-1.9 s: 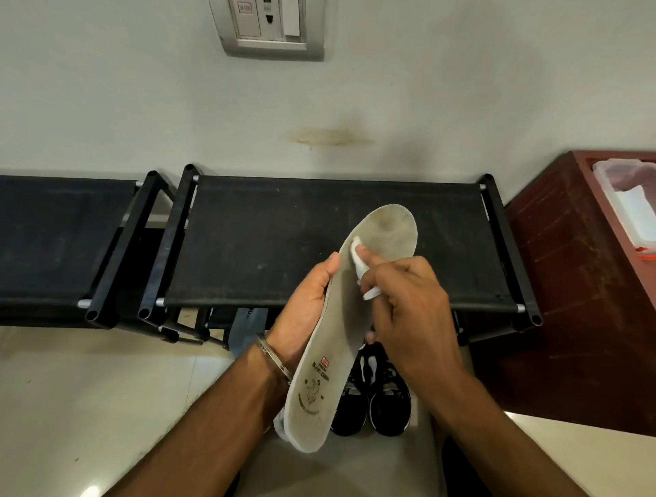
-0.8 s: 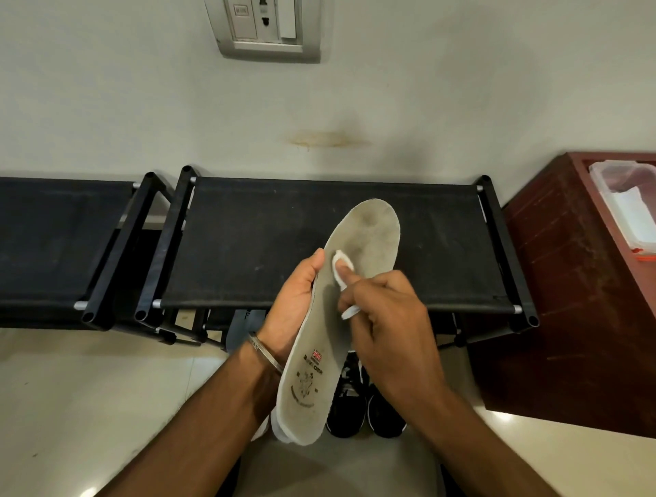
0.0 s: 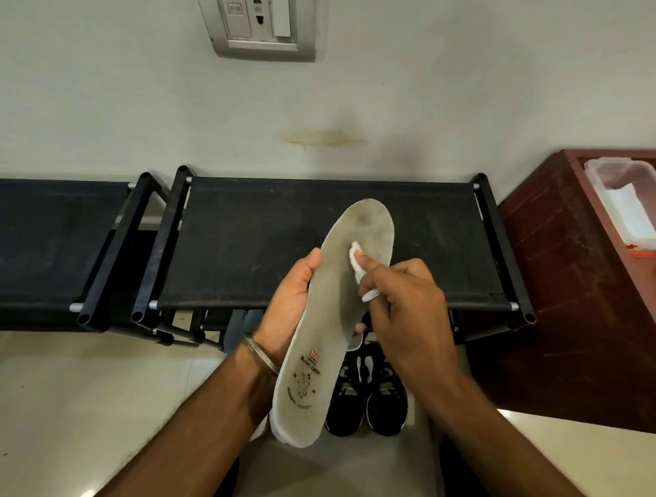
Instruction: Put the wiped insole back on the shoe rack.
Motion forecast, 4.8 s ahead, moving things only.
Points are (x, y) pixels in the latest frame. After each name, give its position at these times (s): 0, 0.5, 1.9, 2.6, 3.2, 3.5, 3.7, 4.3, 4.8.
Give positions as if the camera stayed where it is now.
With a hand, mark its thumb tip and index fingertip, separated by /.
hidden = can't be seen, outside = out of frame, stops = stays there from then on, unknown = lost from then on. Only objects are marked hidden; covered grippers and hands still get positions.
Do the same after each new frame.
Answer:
grey insole with printed logo: (331, 316) (324, 312) (354, 329) (349, 328) (350, 336) (348, 334) (347, 332) (344, 329) (349, 334)
white wet wipe: (359, 270) (338, 279) (380, 257) (372, 280) (378, 296) (373, 296) (371, 296) (367, 296) (368, 280)
left hand: (323, 252)/(368, 265) (319, 248)/(365, 262) (348, 282)/(348, 236) (362, 281)/(363, 291) (366, 287)/(365, 303) (357, 280)/(362, 295) (356, 280)/(362, 293) (356, 283)/(354, 291) (353, 282)/(328, 240)
right hand: (355, 284)/(348, 289) (345, 294)/(336, 296) (384, 267)/(386, 256) (375, 263)/(370, 266) (379, 271)/(379, 254) (388, 261)/(377, 257) (377, 276)/(383, 249) (372, 283)/(371, 273) (365, 286)/(356, 261)

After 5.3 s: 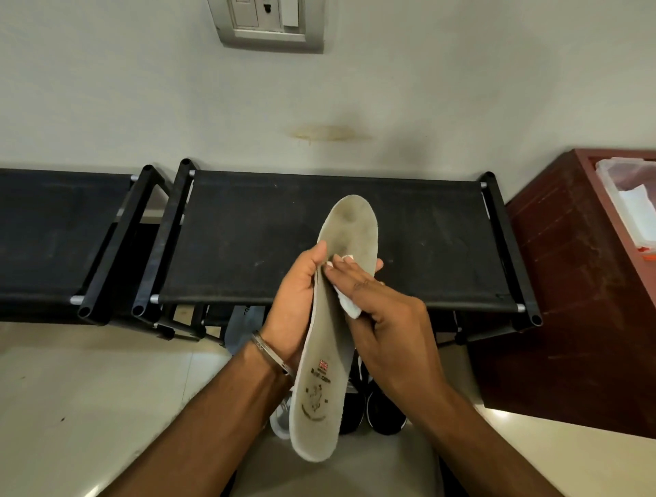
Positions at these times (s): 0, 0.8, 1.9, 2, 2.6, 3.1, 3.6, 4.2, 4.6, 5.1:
grey insole with printed logo: (332, 322) (321, 315) (318, 309) (325, 308) (334, 299) (338, 284) (338, 270) (329, 275) (331, 281) (336, 274)
white wet wipe: (347, 297) (326, 272) (328, 272) (344, 267) (361, 257) (348, 262) (324, 278) (346, 267) (349, 266) (319, 320)
left hand: (328, 246)/(378, 257) (316, 238)/(363, 250) (306, 234)/(355, 244) (307, 237)/(355, 246) (333, 260)/(374, 262) (322, 247)/(371, 261) (312, 244)/(365, 259) (305, 242)/(356, 252) (313, 247)/(366, 258) (312, 245)/(363, 256)
right hand: (347, 302)/(334, 261) (347, 309)/(327, 273) (356, 305)/(332, 274) (359, 300)/(338, 271) (375, 295)/(360, 261) (367, 301)/(347, 265) (348, 315)/(321, 281) (363, 303)/(342, 269) (363, 302)/(343, 269) (348, 321)/(315, 284)

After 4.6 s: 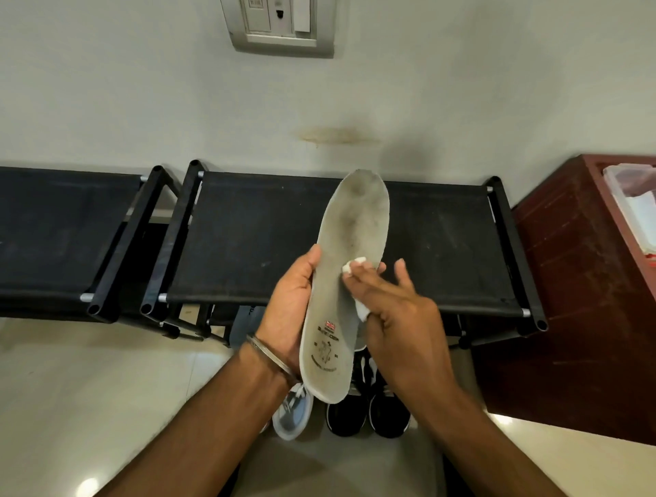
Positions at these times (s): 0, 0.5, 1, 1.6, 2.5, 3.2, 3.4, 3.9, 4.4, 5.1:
grey insole with printed logo: (337, 283) (342, 276) (345, 277) (348, 279) (333, 268) (329, 266) (346, 254) (340, 246) (332, 240) (327, 236)
white wet wipe: (355, 268) (325, 322) (335, 322) (336, 325) (324, 328) (342, 274) (359, 262) (322, 288) (337, 285) (330, 299)
left hand: (320, 249)/(372, 261) (319, 247)/(369, 258) (323, 250)/(369, 262) (324, 251)/(368, 264) (307, 239)/(355, 246) (317, 241)/(361, 245) (331, 251)/(374, 261) (312, 241)/(357, 247) (301, 237)/(347, 242) (297, 234)/(345, 239)
right hand: (369, 304)/(349, 271) (354, 323)/(322, 285) (356, 325)/(323, 287) (354, 326)/(320, 288) (351, 328)/(318, 294) (365, 311)/(340, 279) (383, 300)/(359, 266) (350, 324)/(319, 291) (358, 310)/(330, 285) (342, 336)/(313, 306)

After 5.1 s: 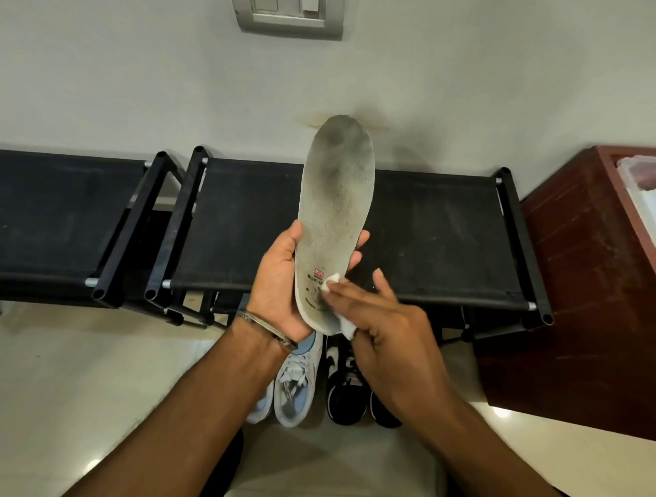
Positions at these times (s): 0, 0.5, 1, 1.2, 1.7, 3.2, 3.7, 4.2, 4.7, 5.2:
grey insole with printed logo: (332, 224) (326, 222) (306, 216) (324, 223) (305, 221) (380, 256) (376, 285) (343, 251) (373, 283) (401, 362)
white wet wipe: (334, 288) (340, 316) (323, 338) (318, 337) (323, 337) (374, 298) (416, 269) (335, 350) (418, 333) (449, 403)
left hand: (302, 222)/(350, 228) (298, 217)/(344, 220) (280, 212)/(333, 209) (301, 222)/(352, 224) (281, 218)/(329, 213) (360, 256)/(399, 274) (357, 262)/(397, 277) (318, 239)/(359, 252) (350, 276)/(371, 273) (373, 364)/(385, 353)
right hand: (346, 325)/(318, 295) (351, 322)/(324, 289) (339, 341)/(306, 305) (326, 334)/(307, 293) (347, 325)/(310, 300) (404, 283)/(376, 252) (432, 274)/(411, 243) (334, 343)/(316, 312) (427, 322)/(394, 296) (448, 386)/(414, 390)

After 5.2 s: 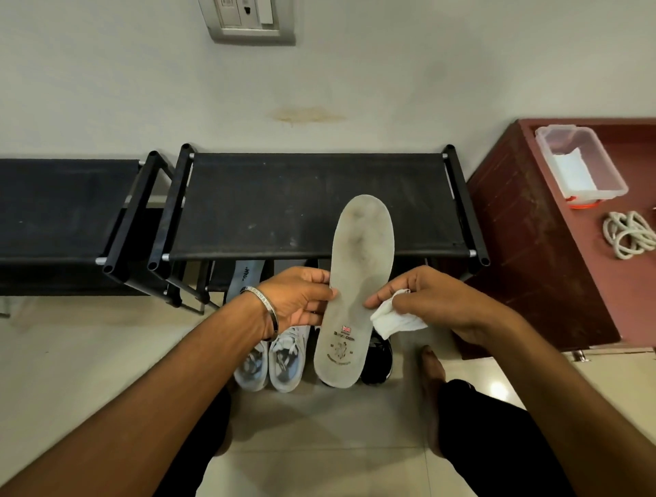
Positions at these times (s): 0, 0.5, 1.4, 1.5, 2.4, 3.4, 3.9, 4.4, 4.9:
grey insole with printed logo: (356, 289) (369, 363) (376, 303) (377, 296) (377, 279) (379, 274) (370, 268) stops
white wet wipe: (395, 317) (409, 386) (397, 323) (398, 314) (394, 281) (404, 291) (372, 290) (342, 239) (332, 215)
left hand: (338, 297)/(348, 291) (349, 364)/(360, 359) (361, 308)/(357, 295) (361, 303)/(360, 289) (361, 285)/(366, 274) (361, 282)/(366, 274) (341, 282)/(342, 270) (327, 236)/(324, 226) (330, 215)/(327, 202)
right hand: (395, 306)/(368, 310) (410, 373)/(383, 382) (398, 313)/(387, 306) (400, 306)/(389, 300) (396, 276)/(386, 269) (403, 287)/(396, 280) (382, 288)/(371, 276) (364, 223)/(362, 216) (338, 224)/(335, 209)

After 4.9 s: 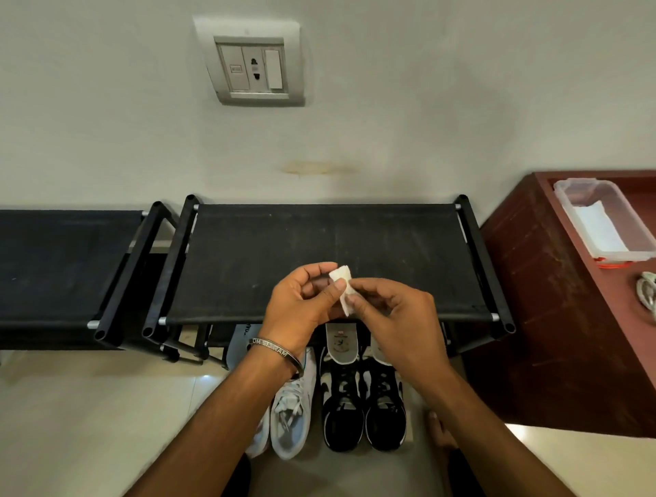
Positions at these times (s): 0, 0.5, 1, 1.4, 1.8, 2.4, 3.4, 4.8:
white wet wipe: (343, 286) (350, 284) (351, 286) (354, 281) (352, 283) (350, 286) (356, 279) (363, 279)
left hand: (341, 285)/(338, 269) (339, 284)/(333, 265) (335, 285)/(335, 264) (322, 282)/(324, 262) (335, 267)/(334, 269) (328, 271)/(331, 275) (367, 281)/(364, 273) (354, 284)/(348, 278)
right hand: (350, 297)/(347, 280) (364, 277)/(356, 277) (367, 273)/(357, 276) (382, 271)/(370, 274) (376, 271)/(363, 273) (372, 269)/(363, 275) (371, 269)/(368, 247) (363, 284)/(366, 262)

